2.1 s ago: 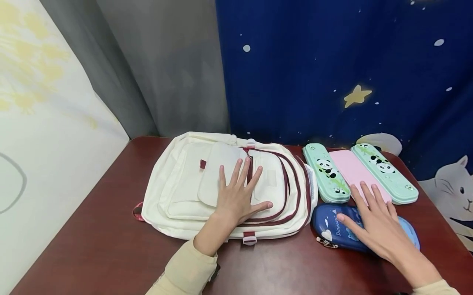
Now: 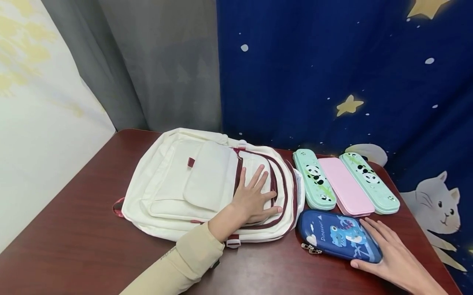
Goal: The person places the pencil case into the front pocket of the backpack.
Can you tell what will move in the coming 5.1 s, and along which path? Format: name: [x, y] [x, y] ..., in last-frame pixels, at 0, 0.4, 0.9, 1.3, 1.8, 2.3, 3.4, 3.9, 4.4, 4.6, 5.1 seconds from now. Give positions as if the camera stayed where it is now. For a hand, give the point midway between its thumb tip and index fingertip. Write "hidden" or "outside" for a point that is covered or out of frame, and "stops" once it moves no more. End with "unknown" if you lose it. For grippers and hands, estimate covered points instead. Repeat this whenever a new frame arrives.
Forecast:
blue dinosaur pencil case: [345, 237] [345, 237] [345, 237] [345, 237] [345, 237] [345, 237] [346, 238] [347, 231] [349, 221] [316, 205] [267, 201]
left hand: [275, 201] [274, 200] [253, 191] [238, 194] [212, 191] [200, 189] [184, 191] [181, 191] [180, 191] stops

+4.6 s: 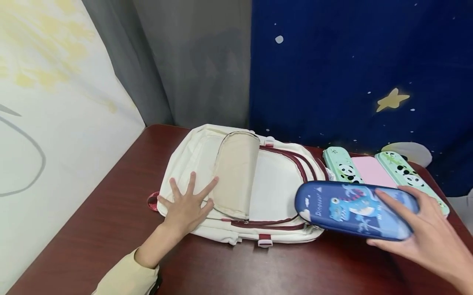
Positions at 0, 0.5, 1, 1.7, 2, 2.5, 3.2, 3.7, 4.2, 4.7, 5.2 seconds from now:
blue dinosaur pencil case: [358, 210] [301, 203] [284, 200] [284, 199] [285, 199] [269, 198] [264, 199] [262, 200] stops
mint green panda pencil case: [344, 168] [344, 168] [344, 168] [344, 168] [344, 168] [344, 168] [344, 168] [344, 168] [344, 168] [347, 179] [346, 177]
right hand: [369, 220] [316, 211] [298, 206] [318, 206] [312, 204] [279, 199] [267, 200] [264, 200] [266, 198] [346, 181] [345, 190]

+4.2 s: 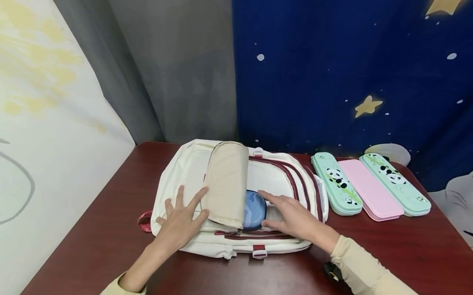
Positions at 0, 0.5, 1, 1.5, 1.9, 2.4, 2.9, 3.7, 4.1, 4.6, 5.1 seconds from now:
mint green panda pencil case: [337, 183] [334, 182] [333, 180] [340, 174] [334, 171] [296, 180] [280, 181] [273, 180] [275, 181] [270, 181] [266, 179]
right hand: [258, 206] [334, 184] [334, 193] [344, 187] [340, 184] [307, 190] [294, 190] [285, 184] [306, 183] [292, 185] [282, 181]

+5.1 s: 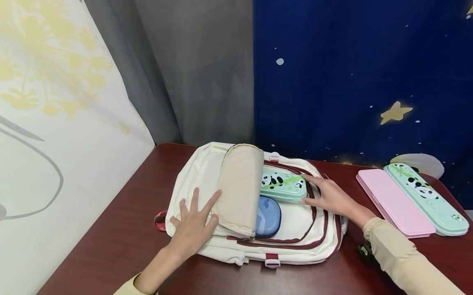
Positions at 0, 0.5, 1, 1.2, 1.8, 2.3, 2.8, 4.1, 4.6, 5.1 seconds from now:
mint green panda pencil case: [281, 184] [277, 183] [275, 183] [274, 183] [271, 181] [270, 180] [270, 179] [274, 183] stops
right hand: [298, 188] [288, 185] [286, 186] [283, 185] [277, 184] [275, 184] [274, 184] [392, 204] [391, 211] [388, 215]

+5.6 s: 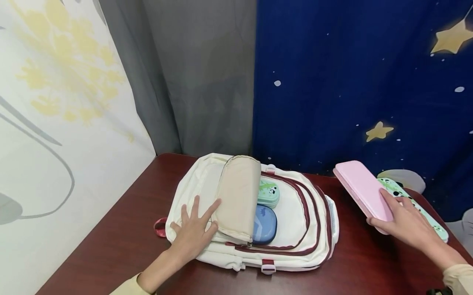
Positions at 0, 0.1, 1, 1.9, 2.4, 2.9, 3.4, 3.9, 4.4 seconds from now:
pink pencil case: [367, 195] [360, 194] [302, 219] [295, 222] [298, 222] [302, 200] [294, 206] [291, 218] [290, 226]
right hand: [371, 204] [364, 202] [311, 230] [303, 235] [305, 233] [307, 213] [300, 221] [298, 234] [298, 244]

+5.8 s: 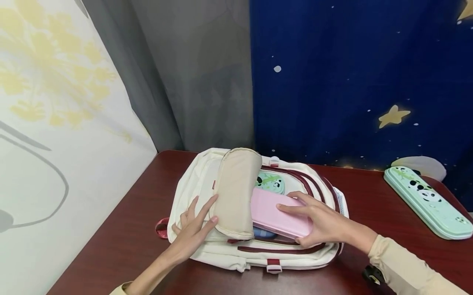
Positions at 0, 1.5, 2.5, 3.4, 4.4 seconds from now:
pink pencil case: [279, 215] [284, 212] [281, 206] [270, 208] [269, 204]
right hand: [284, 224] [303, 222] [290, 204] [270, 213] [277, 201]

